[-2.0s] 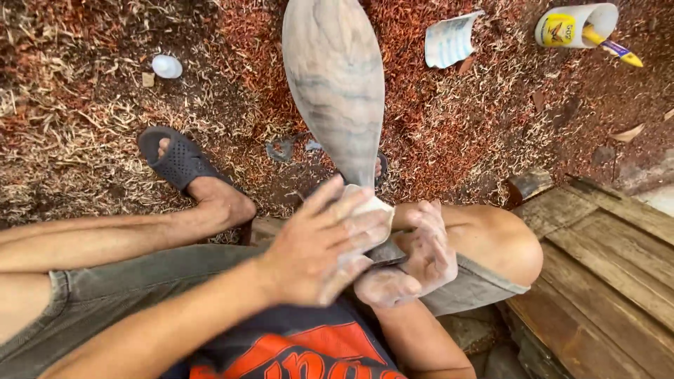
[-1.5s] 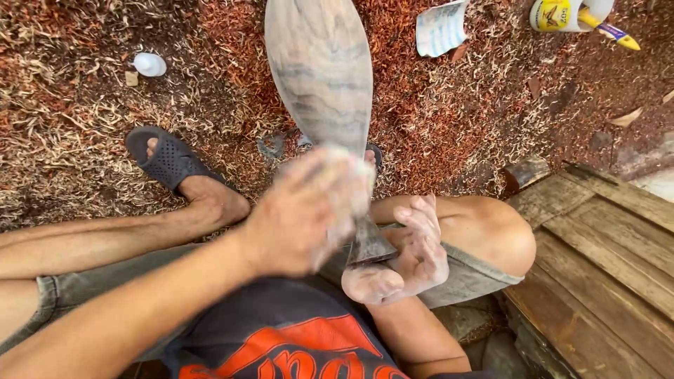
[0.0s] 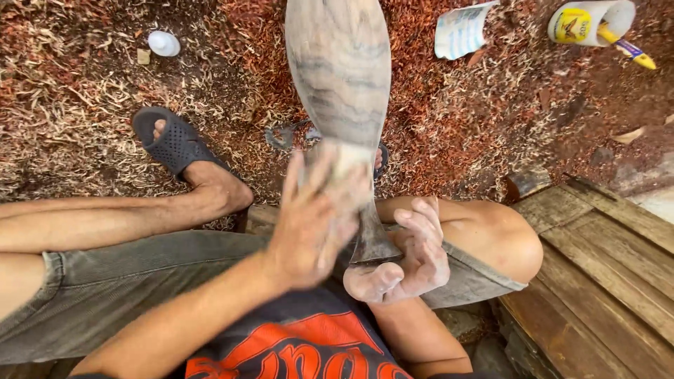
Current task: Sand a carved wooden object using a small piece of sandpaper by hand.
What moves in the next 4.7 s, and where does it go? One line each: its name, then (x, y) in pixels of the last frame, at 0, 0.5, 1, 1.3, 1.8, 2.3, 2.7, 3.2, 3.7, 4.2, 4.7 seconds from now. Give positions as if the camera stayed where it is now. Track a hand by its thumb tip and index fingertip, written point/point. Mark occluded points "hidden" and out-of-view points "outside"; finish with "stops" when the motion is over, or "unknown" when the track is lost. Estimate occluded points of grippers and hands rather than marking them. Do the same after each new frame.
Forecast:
carved wooden vase: (343, 103) (349, 104) (337, 95) (341, 102) (350, 92) (349, 113) (343, 89) (348, 138) (348, 102) (348, 101) (331, 92)
folded pale sandpaper piece: (345, 171) (294, 155) (341, 187) (351, 193) (346, 128) (358, 191) (336, 115) (376, 198) (366, 192) (343, 145) (347, 191)
left hand: (350, 217)/(365, 180) (295, 191)/(308, 154) (343, 227)/(362, 192) (356, 231)/(375, 203) (340, 174)/(361, 150) (347, 229)/(374, 207) (339, 191)/(370, 163) (360, 223)/(386, 211) (346, 241)/(376, 222) (333, 202)/(358, 183) (346, 242)/(364, 223)
right hand: (392, 269)/(430, 239) (380, 260)/(436, 238) (385, 256)/(434, 230) (392, 264)/(439, 234) (392, 280)/(446, 241) (384, 277)/(445, 243) (380, 291)/(444, 246) (383, 285)/(449, 245) (364, 282)/(436, 233) (359, 317)/(421, 271) (342, 302)/(424, 271)

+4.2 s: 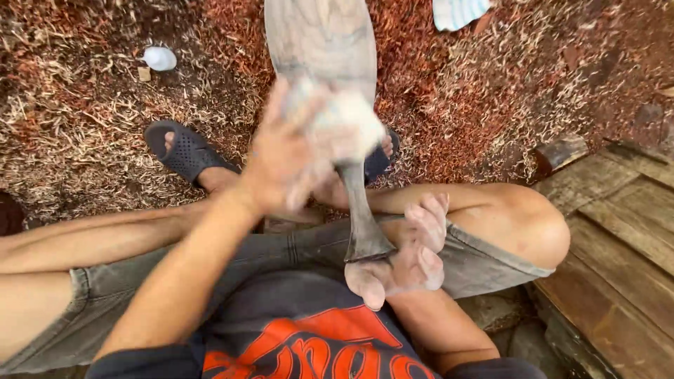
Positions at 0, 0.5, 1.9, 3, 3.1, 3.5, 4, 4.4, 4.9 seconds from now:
carved wooden vase: (333, 74) (314, 67) (336, 81) (327, 73) (325, 84) (329, 73) (328, 82) (330, 96) (327, 77)
folded pale sandpaper piece: (337, 123) (346, 171) (322, 101) (322, 82) (360, 144) (332, 84) (325, 74) (366, 171) (383, 168)
left hand: (334, 184)/(358, 161) (350, 223)/(368, 202) (360, 195)/(372, 140) (334, 187)/(368, 133) (327, 194)/(373, 144) (335, 189)/(377, 128) (322, 166)/(374, 129) (320, 187)/(372, 154) (341, 229)/(389, 183)
right hand: (370, 298)/(429, 245) (351, 284)/(431, 245) (446, 241)/(502, 182) (425, 248)/(487, 194) (423, 247)/(481, 193) (420, 244)/(481, 193) (416, 254)/(489, 200) (381, 267)/(465, 218) (344, 286)/(446, 250)

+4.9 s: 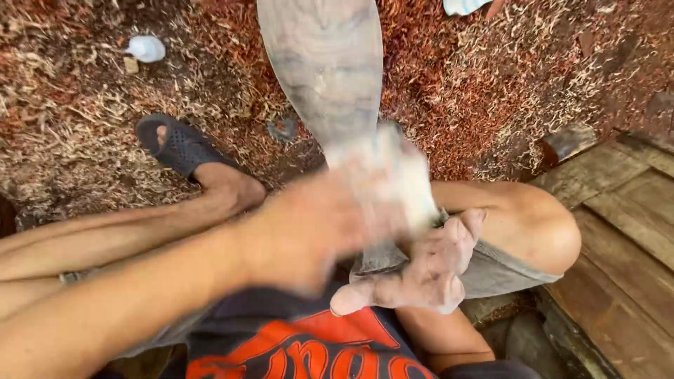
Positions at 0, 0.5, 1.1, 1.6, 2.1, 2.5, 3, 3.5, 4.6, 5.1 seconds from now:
carved wooden vase: (333, 89) (363, 119) (354, 134) (339, 108) (347, 121) (308, 118) (260, 148) (232, 181) (214, 122) (235, 107)
folded pale sandpaper piece: (388, 184) (338, 52) (347, 105) (321, 60) (336, 68) (323, 35) (297, 51) (300, 95) (273, 160) (272, 183)
left hand: (342, 245)/(393, 201) (322, 139)/(371, 80) (355, 169)/(379, 136) (353, 179)/(333, 106) (360, 176)/(339, 100) (328, 188)/(236, 133) (244, 256)/(214, 201) (197, 253)/(103, 224) (221, 247)/(107, 225) (200, 242)/(122, 201)
right hand: (343, 305)/(451, 275) (353, 337)/(460, 314) (428, 345)/(493, 319) (353, 187)/(318, 144) (368, 241)/(366, 216) (356, 99)/(352, 80) (286, 117)/(265, 61) (302, 168)/(245, 119) (286, 199)/(242, 175) (292, 208)/(242, 181)

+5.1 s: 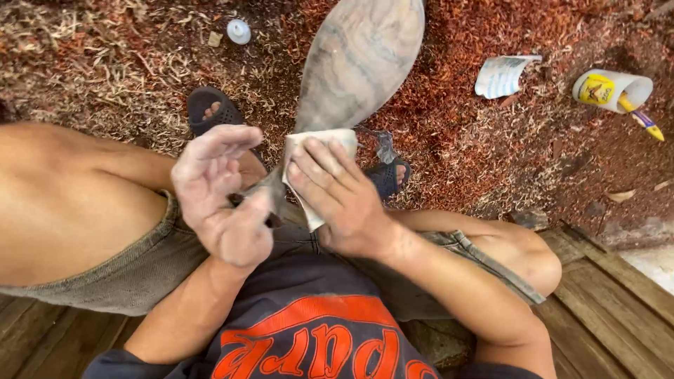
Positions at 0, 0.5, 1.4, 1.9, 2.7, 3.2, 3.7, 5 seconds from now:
carved wooden vase: (342, 95) (345, 96) (340, 95) (335, 91) (342, 105) (330, 112) (332, 119) (336, 111)
folded pale sandpaper piece: (319, 168) (313, 165) (338, 124) (329, 117) (301, 167) (346, 139) (358, 142) (357, 123)
left hand: (271, 192)/(226, 139) (269, 220)/(220, 143) (243, 189)/(223, 138) (225, 179)/(210, 132) (279, 196)/(256, 181) (229, 171)/(237, 180) stops
right hand: (324, 195)/(300, 159) (321, 196)/(292, 156) (316, 186)/(298, 157) (321, 156)/(306, 133) (315, 195)/(295, 165) (310, 190)/(308, 159) (313, 178)/(316, 151) (312, 159)/(307, 133)

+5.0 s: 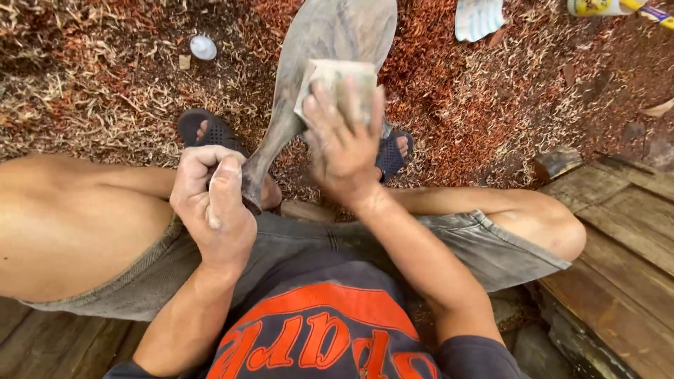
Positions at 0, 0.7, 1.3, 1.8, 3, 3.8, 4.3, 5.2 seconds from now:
carved wooden vase: (312, 82) (319, 83) (326, 91) (329, 93) (314, 98) (312, 107) (311, 98) (299, 90)
folded pale sandpaper piece: (337, 91) (294, 139) (290, 163) (294, 154) (270, 171) (355, 94) (264, 177) (269, 166)
left hand: (224, 162)/(237, 166) (235, 166)/(232, 162) (283, 197)/(246, 189) (183, 179)/(199, 159) (149, 162)/(200, 155) (287, 205)/(260, 187) (204, 173)/(215, 160) (165, 138)/(210, 141)
right hand: (304, 137)/(291, 112) (315, 134)/(299, 114) (309, 221)/(269, 177) (322, 170)/(306, 114) (271, 204)/(255, 153) (323, 152)/(337, 109) (301, 174)/(286, 128) (296, 141)/(297, 103)

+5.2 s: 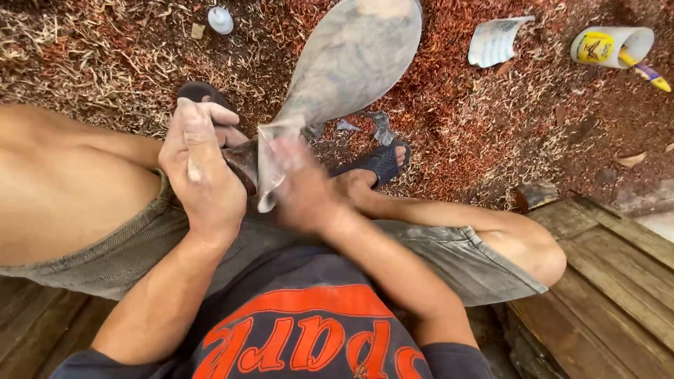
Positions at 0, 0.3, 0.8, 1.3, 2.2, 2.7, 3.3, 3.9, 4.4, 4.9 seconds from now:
carved wooden vase: (331, 86) (334, 90) (341, 89) (351, 99) (340, 99) (347, 116) (336, 102) (344, 103) (341, 89) (328, 85)
folded pale sandpaper piece: (280, 158) (366, 90) (321, 116) (382, 103) (319, 125) (345, 114) (288, 151) (278, 171) (277, 142) (322, 117)
left hand: (191, 112)/(232, 123) (253, 133)/(253, 143) (267, 171)/(261, 166) (317, 201)/(286, 173) (242, 128)/(256, 142) (257, 128)/(268, 153) (286, 193)/(259, 157) (238, 181)/(232, 161) (202, 156)/(206, 147) (177, 128)/(225, 153)
right hand: (309, 138)/(320, 100) (355, 119)/(360, 75) (311, 181)/(325, 110) (330, 174)/(338, 133) (293, 181)/(297, 124) (342, 135)/(314, 106) (278, 229)/(264, 182) (315, 174)/(298, 121) (299, 173)/(295, 115) (296, 147)/(302, 117)

